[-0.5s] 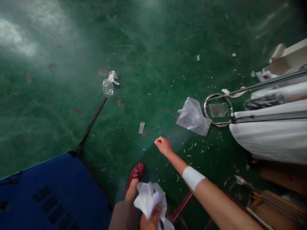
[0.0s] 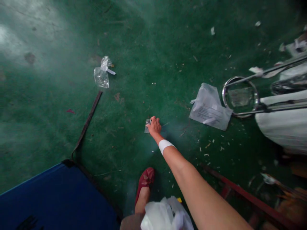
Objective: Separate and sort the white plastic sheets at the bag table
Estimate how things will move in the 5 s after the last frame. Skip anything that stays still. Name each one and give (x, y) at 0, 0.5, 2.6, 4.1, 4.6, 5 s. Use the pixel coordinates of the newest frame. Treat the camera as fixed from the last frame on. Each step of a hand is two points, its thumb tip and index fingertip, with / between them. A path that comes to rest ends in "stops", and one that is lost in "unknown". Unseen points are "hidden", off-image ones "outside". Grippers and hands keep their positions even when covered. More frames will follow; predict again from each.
small clear plastic sleeve: (148, 126) (182, 128) hidden hidden hidden hidden
right hand: (148, 125)/(152, 120) (179, 126)/(181, 129) unknown

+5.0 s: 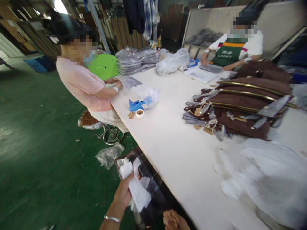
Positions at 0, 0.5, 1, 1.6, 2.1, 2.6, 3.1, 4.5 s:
bundle of white plastic sheets: (135, 183) (193, 188) (220, 185) (214, 193) (210, 190) (204, 176) (206, 168) (210, 153)
left hand: (136, 173)/(136, 171) (203, 183)/(202, 186) (228, 181)/(225, 182) (216, 177)/(216, 179) (217, 179)/(217, 177) (214, 166)/(217, 173) (217, 161)/(219, 163) (217, 155)/(216, 159)

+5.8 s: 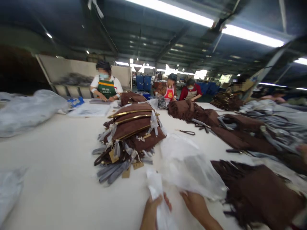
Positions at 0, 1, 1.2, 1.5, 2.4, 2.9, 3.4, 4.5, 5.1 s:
bundle of white plastic sheets: (158, 195) (164, 214) (167, 218) (167, 215) (169, 224) (169, 222) (169, 222) (171, 220) (171, 219)
large translucent plastic bag: (192, 167) (186, 162) (186, 162) (186, 162) (186, 162) (186, 162) (186, 162) (184, 157) (186, 162)
left hand: (163, 193)/(163, 193) (164, 195)/(165, 194) (166, 198)/(169, 197) (166, 196)/(168, 195) (167, 201)/(170, 200) stops
right hand: (182, 190)/(180, 190) (175, 190)/(174, 192) (175, 192)/(173, 193) (177, 184)/(172, 181) (178, 199)/(177, 201) (174, 182)/(170, 174) (177, 191)/(176, 193) (179, 168)/(179, 169) (179, 193)/(180, 192)

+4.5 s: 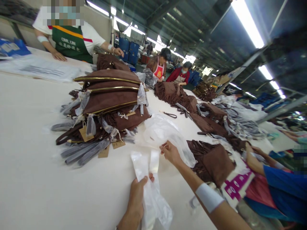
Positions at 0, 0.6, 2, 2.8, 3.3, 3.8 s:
bundle of white plastic sheets: (150, 190) (150, 190) (136, 187) (144, 183) (140, 173) (140, 174)
left hand: (150, 177)/(150, 174) (150, 176)/(151, 174) (141, 174)/(141, 170) (144, 172)/(144, 171) (145, 171)/(147, 169) (144, 170)/(147, 166)
right hand: (162, 147)/(161, 147) (158, 168)/(160, 167) (150, 183)/(151, 174) (154, 167)/(153, 156) (145, 172)/(148, 161) (145, 173)/(147, 161)

